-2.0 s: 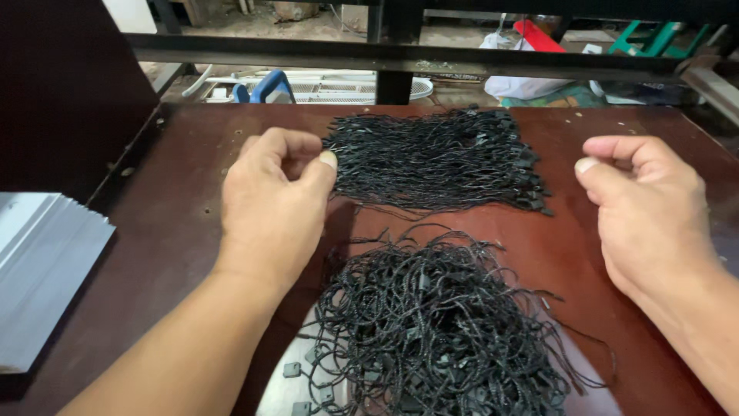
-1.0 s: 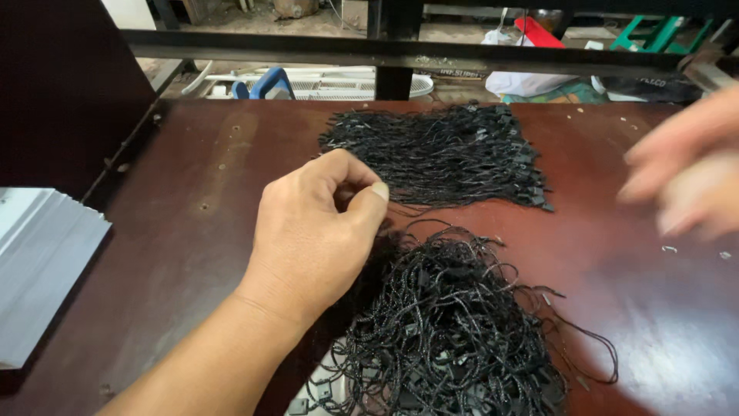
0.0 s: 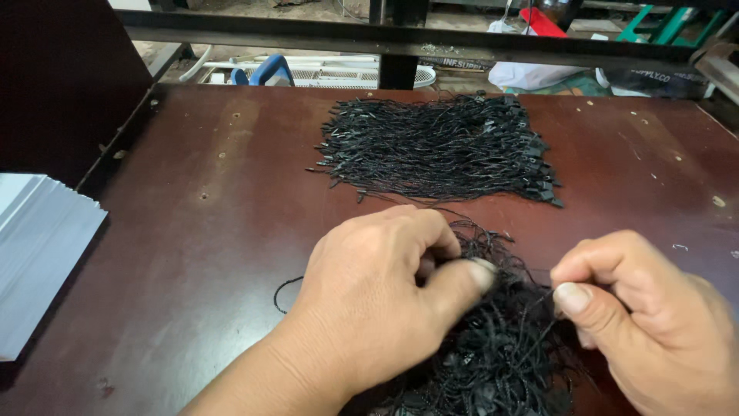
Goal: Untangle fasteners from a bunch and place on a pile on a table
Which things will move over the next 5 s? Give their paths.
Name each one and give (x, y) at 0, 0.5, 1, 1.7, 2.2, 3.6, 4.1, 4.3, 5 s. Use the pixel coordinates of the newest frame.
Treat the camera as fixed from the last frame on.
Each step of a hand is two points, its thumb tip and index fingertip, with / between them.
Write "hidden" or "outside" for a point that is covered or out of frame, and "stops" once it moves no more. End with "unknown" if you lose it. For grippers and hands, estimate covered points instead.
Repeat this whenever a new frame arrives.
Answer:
tangled bunch of black string fasteners: (473, 335) (478, 333) (512, 341) (455, 327) (478, 333) (472, 336) (479, 330) (472, 338) (452, 323)
black string fastener: hidden hidden hidden (554, 286) (539, 275) (489, 253) (525, 205) (495, 196) (462, 189)
left hand: (482, 269)/(447, 280) (477, 294)/(445, 279) (543, 277)/(533, 238) (527, 305)/(509, 317) (523, 274)/(525, 285) (493, 231)/(464, 268) (455, 208)/(458, 209) (477, 187)/(459, 174) (471, 196)/(454, 192)
right hand: (563, 287)/(564, 278) (555, 311)/(542, 295) (552, 316)/(556, 286) (570, 288)/(574, 288) (541, 294)/(533, 282) (495, 256)/(488, 244) (535, 196)/(534, 198) (503, 191)/(500, 198) (450, 166)/(453, 166)

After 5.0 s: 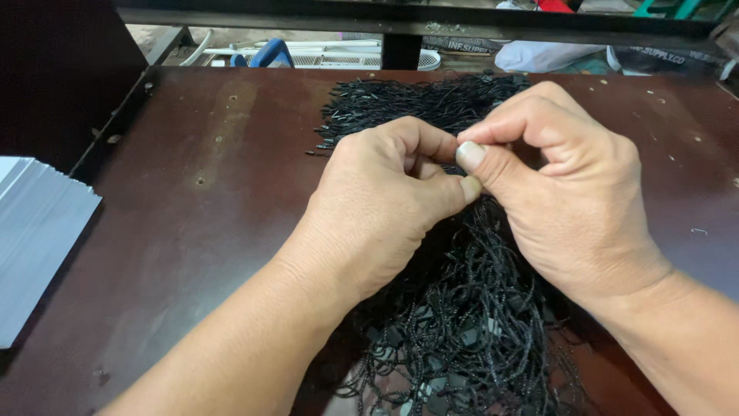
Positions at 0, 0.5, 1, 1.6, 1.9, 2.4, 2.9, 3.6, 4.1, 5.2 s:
tangled bunch of black string fasteners: (462, 312) (477, 316) (477, 326) (488, 335) (488, 341) (488, 340) (461, 325) (463, 328) (445, 312) (445, 312)
black string fastener: (473, 171) (513, 162) (493, 203) (504, 173) (533, 170) (509, 189) (506, 154) (462, 131) (475, 146) (462, 149)
left hand: (483, 177)/(465, 174) (467, 190)/(449, 185) (424, 225)/(446, 246) (518, 200)/(496, 162) (512, 217)/(497, 228) (529, 214)/(478, 153) (464, 183)/(469, 197) (483, 170)/(477, 163) (384, 147)/(391, 165) (342, 145)/(352, 145)
right hand: (460, 147)/(464, 146) (528, 134)/(531, 137) (510, 185)/(506, 190) (509, 152)/(535, 146) (544, 130)/(570, 122) (513, 162)/(517, 149) (542, 131)/(544, 112) (454, 95)/(462, 67) (557, 140)/(560, 133) (586, 125)/(585, 124)

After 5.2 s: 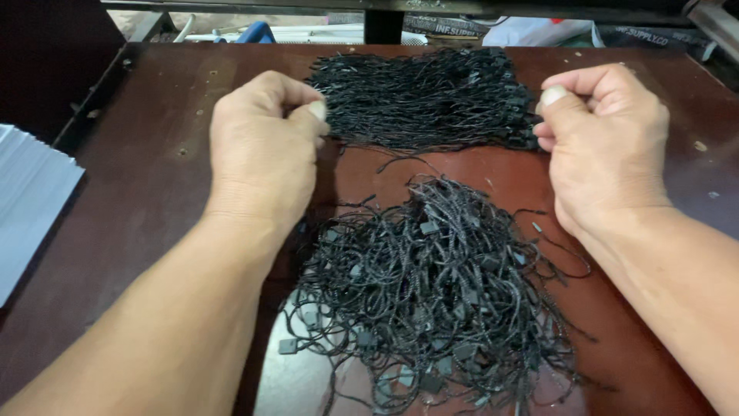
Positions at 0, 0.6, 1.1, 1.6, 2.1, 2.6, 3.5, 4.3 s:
black string fastener: (433, 112) (439, 86) (437, 76) (431, 82) (424, 54) (420, 55) (423, 68) hidden
left hand: (317, 110)/(327, 110) (323, 71)/(305, 129) (314, 64)/(307, 108) (306, 73)/(306, 94) (306, 34)/(302, 87) (323, 40)/(312, 70) (326, 57)/(316, 84) (294, 43)/(288, 55)
right hand: (551, 87)/(549, 86) (556, 87)/(551, 93) (557, 79)/(551, 87) (555, 85)/(546, 88) (534, 78)/(526, 83) (513, 67)/(511, 71) (519, 74)/(515, 76) (601, 55)/(594, 42)

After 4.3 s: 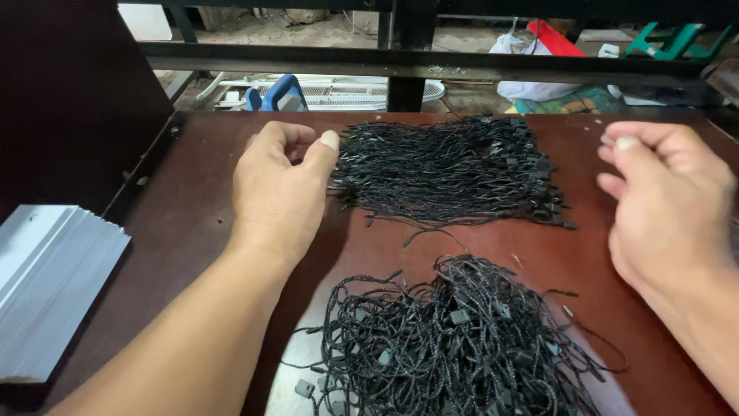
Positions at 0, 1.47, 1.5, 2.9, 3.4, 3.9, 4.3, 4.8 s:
tangled bunch of black string fasteners: (448, 343) (448, 343) (448, 343) (448, 343) (448, 343) (465, 347) (478, 355) (473, 366)
black string fastener: hidden hidden hidden hidden hidden (554, 306) (556, 305) (582, 239)
left hand: (327, 136)/(320, 142) (402, 212)/(394, 231) (402, 213)/(395, 231) (432, 259)/(410, 262) (438, 263)/(411, 271) (431, 257)/(417, 259) (519, 324)/(502, 280) (457, 322)/(468, 317)
right hand: (624, 143)/(615, 131) (517, 291)/(516, 298) (515, 292)/(506, 296) (537, 319)/(536, 314) (542, 332)/(513, 293) (541, 294)/(525, 293) (538, 301)/(530, 299) (624, 203)/(604, 197)

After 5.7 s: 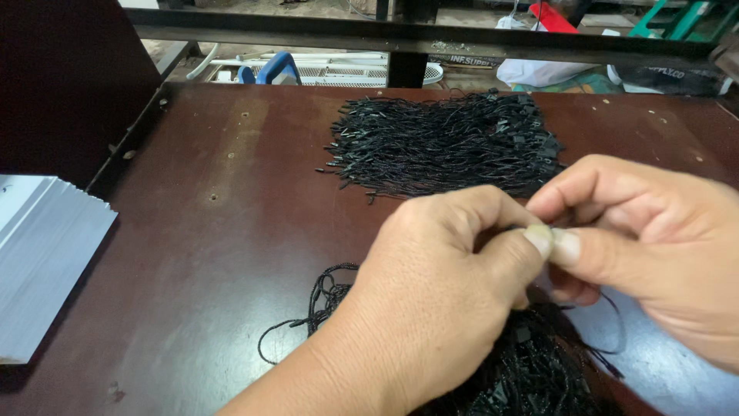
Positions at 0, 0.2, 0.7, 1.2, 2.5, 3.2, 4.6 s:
black string fastener: (552, 233) (545, 221) (552, 235) (599, 174) (624, 159) (566, 175) (464, 125)
left hand: (546, 239)/(551, 267) (526, 231)/(538, 272) (486, 237)/(507, 265) (457, 280)/(475, 273) (475, 287)/(483, 291) (597, 187)/(578, 196) (367, 123)/(366, 134)
right hand: (541, 239)/(525, 227) (547, 225)/(539, 224) (579, 235)/(584, 223) (662, 153)/(649, 138) (686, 98)/(683, 85) (566, 139)/(558, 136) (556, 127)/(547, 128)

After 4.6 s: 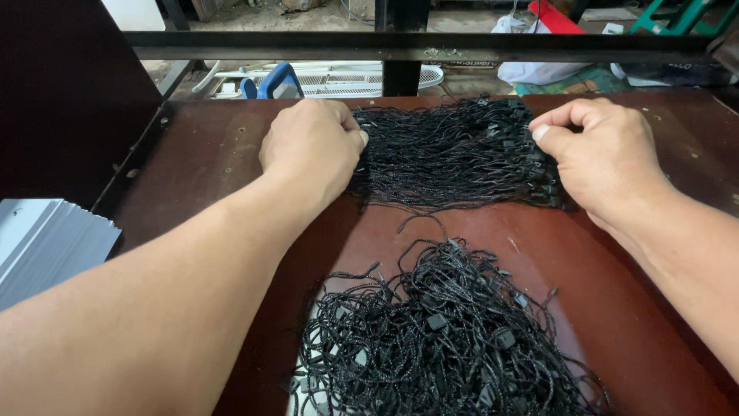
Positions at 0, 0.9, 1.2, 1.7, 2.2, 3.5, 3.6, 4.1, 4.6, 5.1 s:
tangled bunch of black string fasteners: (436, 341) (436, 341) (453, 351) (458, 346) (466, 354) (470, 366) (470, 365) (443, 344) stops
black string fastener: hidden hidden hidden (519, 301) (518, 269) (495, 291) (500, 288) (546, 203) (484, 172) (453, 120)
left hand: (355, 135)/(356, 145) (422, 233)/(424, 241) (425, 234)/(431, 241) (422, 235)/(429, 242) (457, 220)/(462, 217) (469, 289)/(468, 315) (477, 292)/(477, 319) (498, 245)/(502, 273) (381, 179)/(380, 214) (354, 123)/(355, 132)
right hand: (542, 132)/(534, 132) (510, 287)/(481, 258) (527, 270)/(526, 278) (533, 298)/(494, 293) (525, 267)/(515, 257) (497, 305)/(490, 299) (508, 298)/(500, 305) (588, 164)/(572, 166) (594, 154)/(592, 163) (544, 118)/(545, 118)

